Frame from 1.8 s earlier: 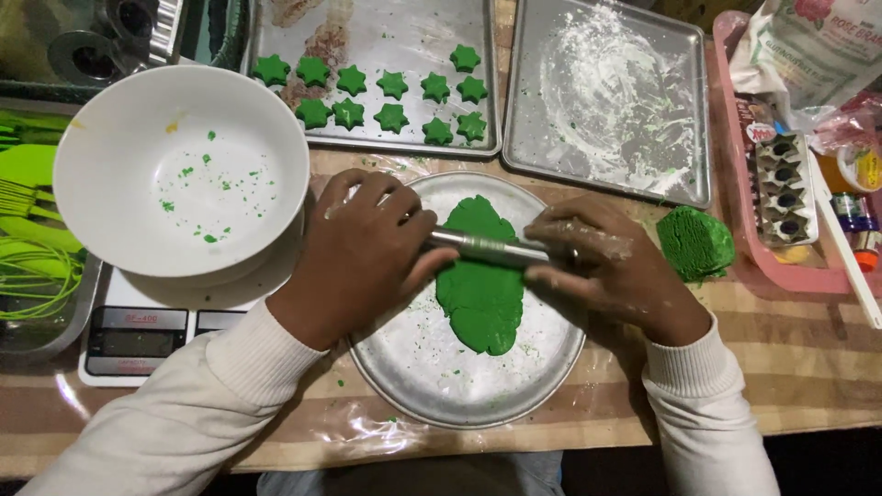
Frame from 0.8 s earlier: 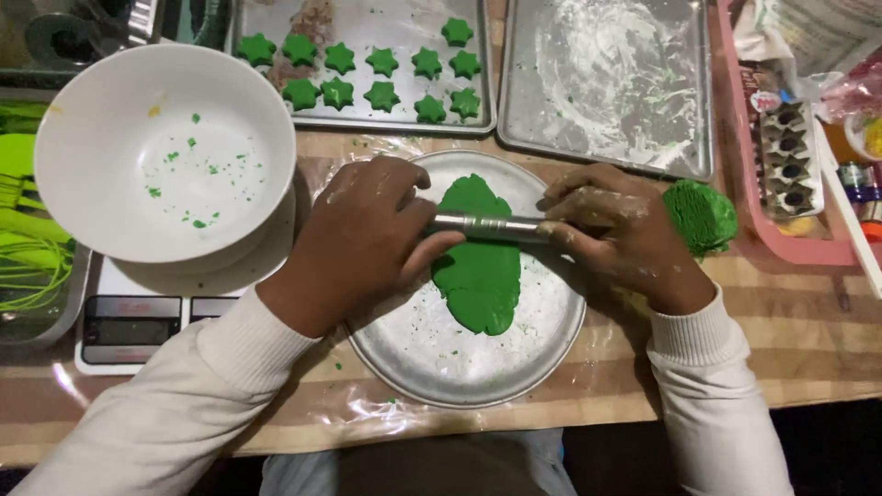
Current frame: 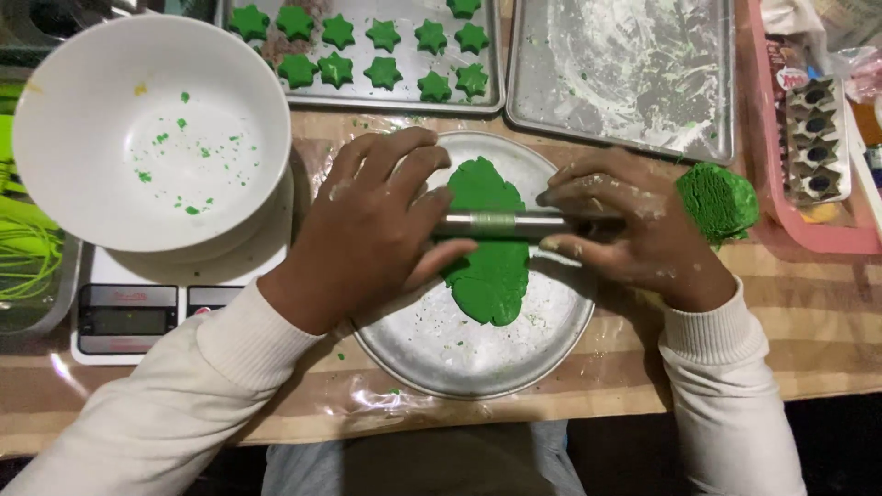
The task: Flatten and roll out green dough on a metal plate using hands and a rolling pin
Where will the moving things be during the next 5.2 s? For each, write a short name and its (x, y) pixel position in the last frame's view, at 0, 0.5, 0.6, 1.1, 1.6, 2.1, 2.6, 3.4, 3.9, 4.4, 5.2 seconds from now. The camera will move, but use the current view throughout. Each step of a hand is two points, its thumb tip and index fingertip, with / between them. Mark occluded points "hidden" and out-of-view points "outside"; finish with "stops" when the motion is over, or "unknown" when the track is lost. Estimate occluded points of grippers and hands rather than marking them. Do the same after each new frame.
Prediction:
steel rolling pin: (475, 223) (471, 187) (475, 209) (466, 206) (464, 262) (461, 303) (450, 225) (451, 198) (465, 191) (467, 197) (472, 192)
left hand: (471, 247)/(442, 189) (454, 208)/(421, 175) (460, 209)/(415, 191) (459, 199)/(414, 160) (475, 274)/(445, 207) (502, 425)/(474, 290) (518, 291)/(508, 145) (516, 230)/(458, 79) (509, 191)/(460, 80) (507, 193)/(485, 100) (509, 191)/(473, 141)
right hand: (542, 244)/(545, 198) (549, 222)/(555, 178) (550, 237)/(551, 196) (556, 207)/(559, 165) (532, 253)/(531, 188) (561, 272)/(560, 206) (556, 140)/(591, 76) (533, 95)/(543, 25) (543, 106)/(551, 60) (523, 169)/(524, 154) (526, 165)/(524, 152)

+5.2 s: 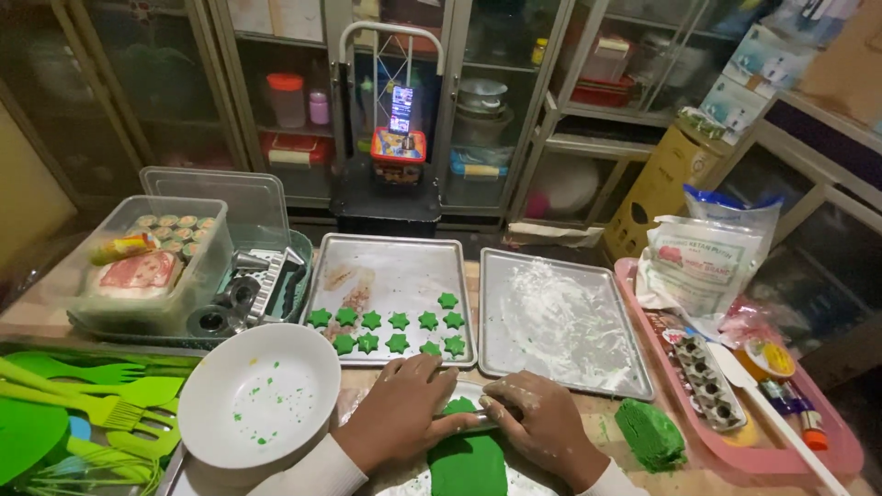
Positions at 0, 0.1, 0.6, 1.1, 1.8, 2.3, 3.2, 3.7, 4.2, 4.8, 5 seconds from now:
steel rolling pin: (452, 423) (451, 423) (451, 423) (451, 428) (452, 466) (442, 438) (450, 424) (495, 489) (454, 461) (477, 473) (450, 455)
left hand: (475, 421)/(451, 387) (475, 421)/(450, 388) (474, 421)/(449, 389) (481, 426)/(448, 380) outside/(434, 446) outside/(433, 406) (466, 445)/(437, 361) outside outside outside outside
right hand: (486, 402)/(486, 394) (486, 402)/(485, 393) (485, 401)/(485, 394) (489, 407)/(496, 410) outside/(512, 424) (491, 423)/(486, 368) (483, 407)/(487, 366) outside/(530, 445) (378, 428)/(415, 350) (418, 429)/(424, 360) (361, 435)/(374, 359)

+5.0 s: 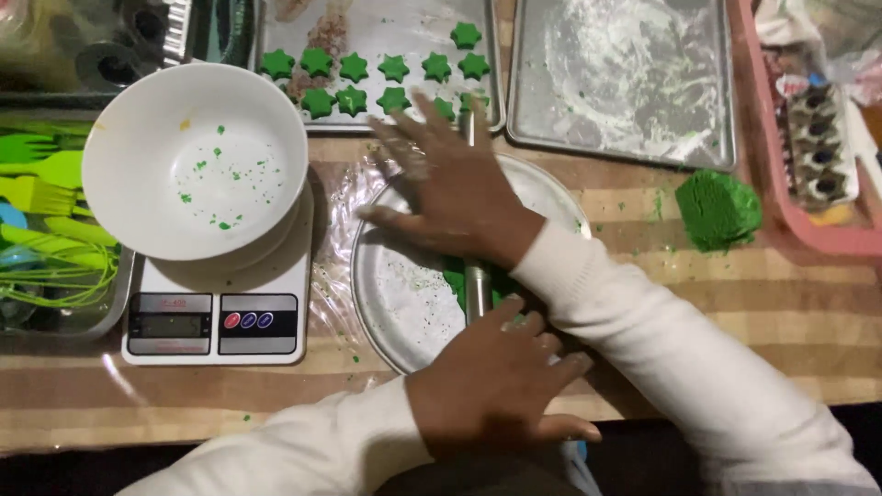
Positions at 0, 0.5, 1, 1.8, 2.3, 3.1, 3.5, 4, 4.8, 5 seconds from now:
steel rolling pin: (477, 241) (515, 247) (453, 241) (463, 241) (509, 255) (491, 267) (466, 270) (454, 269) stops
green dough star: (441, 109) (441, 109) (441, 109) (441, 109) (463, 113) (493, 120) (447, 113) (448, 100) stops
green dough star: (475, 103) (475, 103) (475, 103) (475, 103) (496, 89) (496, 82) (496, 80) (496, 77) (461, 87) (465, 94)
left hand: (600, 441)/(584, 360) (661, 466)/(661, 376) (544, 450)/(556, 355) (550, 480)/(589, 376) (522, 437)/(557, 344) (487, 329)/(471, 239) (471, 330)/(456, 276) (462, 326)/(446, 277) stops
right hand: (361, 217)/(368, 118) (445, 201)/(439, 124) (323, 194)/(327, 117) (349, 185)/(357, 111) (486, 168)/(481, 115) (503, 144)/(508, 116) (445, 120)/(453, 106) (477, 90)/(495, 71) (444, 109)/(437, 80) (438, 111)/(444, 86)

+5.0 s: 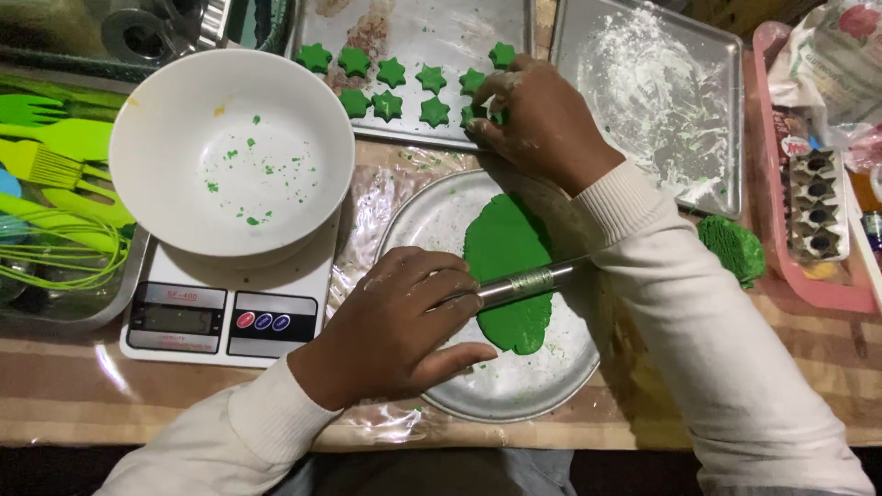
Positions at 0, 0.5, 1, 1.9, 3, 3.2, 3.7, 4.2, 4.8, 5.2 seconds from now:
steel rolling pin: (489, 295) (504, 292) (533, 305) (534, 289) (515, 245) (513, 260) (524, 248) (524, 222) (521, 282) (548, 264)
left hand: (495, 353)/(476, 304) (489, 339)/(480, 292) (508, 364)/(486, 256) (503, 310)/(496, 224) (517, 267)/(492, 152) (514, 297)/(496, 181) (522, 267)/(482, 160) (493, 188)/(479, 130) outside/(623, 375) (610, 440)/(618, 391)
right hand: (468, 128)/(477, 104) (576, 249)/(567, 190) (548, 382)/(599, 274) (532, 356)/(579, 250) (545, 222)/(572, 146) (545, 248)/(575, 169) (538, 203)/(560, 136) (527, 141)/(552, 86) (545, 215)/(554, 143) (492, 175)/(488, 107)

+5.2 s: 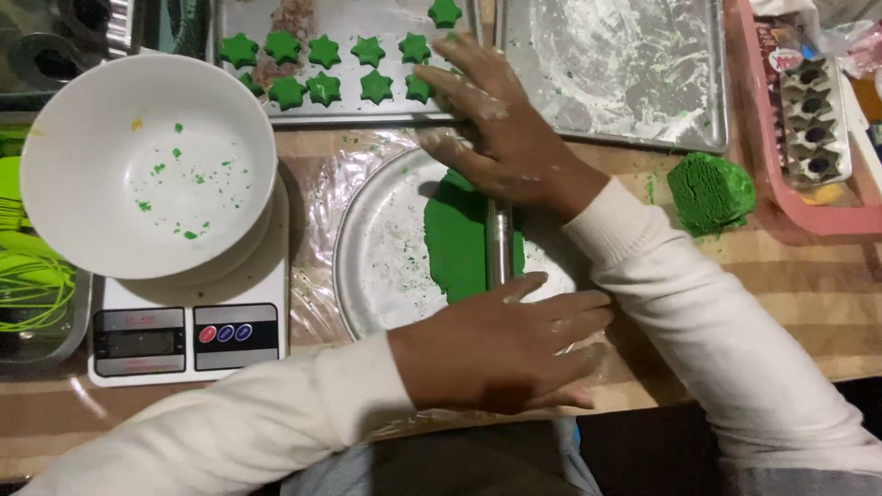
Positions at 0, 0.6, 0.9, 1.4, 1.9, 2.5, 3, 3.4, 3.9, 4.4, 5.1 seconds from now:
steel rolling pin: (500, 227) (503, 243) (461, 242) (499, 235) (443, 239) (510, 263) (508, 240) (480, 196) (503, 264) (465, 203) (469, 221)
left hand: (583, 402)/(593, 350) (608, 443)/(612, 327) (528, 458)/(555, 326) (580, 458)/(607, 326) outside/(493, 344) (486, 448)/(480, 344) (483, 400)/(434, 304) (477, 403)/(429, 306) (462, 390)/(412, 306) (447, 384)/(402, 314) (462, 382)/(405, 288)
right hand: (430, 141)/(415, 67) (402, 165)/(386, 91) (320, 160)/(307, 79) (413, 165)/(409, 74) (321, 167)/(306, 84) (525, 236)/(512, 160) (512, 235)/(529, 135) (462, 141)/(463, 72) (505, 324)/(513, 211) (443, 173)/(447, 110) (428, 241)/(449, 134)

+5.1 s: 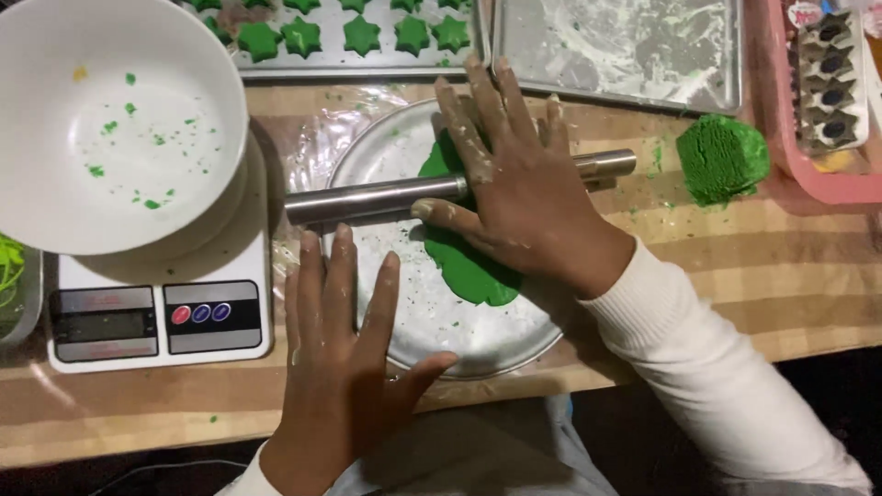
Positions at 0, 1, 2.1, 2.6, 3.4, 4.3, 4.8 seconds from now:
steel rolling pin: (462, 186) (459, 171) (484, 229) (486, 255) (475, 208) (471, 202) (463, 188)
left hand: (456, 360)/(392, 261) (442, 378)/(385, 275) (440, 374)/(388, 270) (436, 372)/(389, 264) (437, 366)/(390, 269) (439, 366)/(394, 266) (441, 373)/(394, 269)
right hand: (416, 209)/(438, 85) (405, 175)/(441, 59) (438, 314)/(460, 189) (465, 354)/(470, 246) (431, 280)/(458, 149) (429, 277)/(463, 133) (413, 242)/(450, 108)

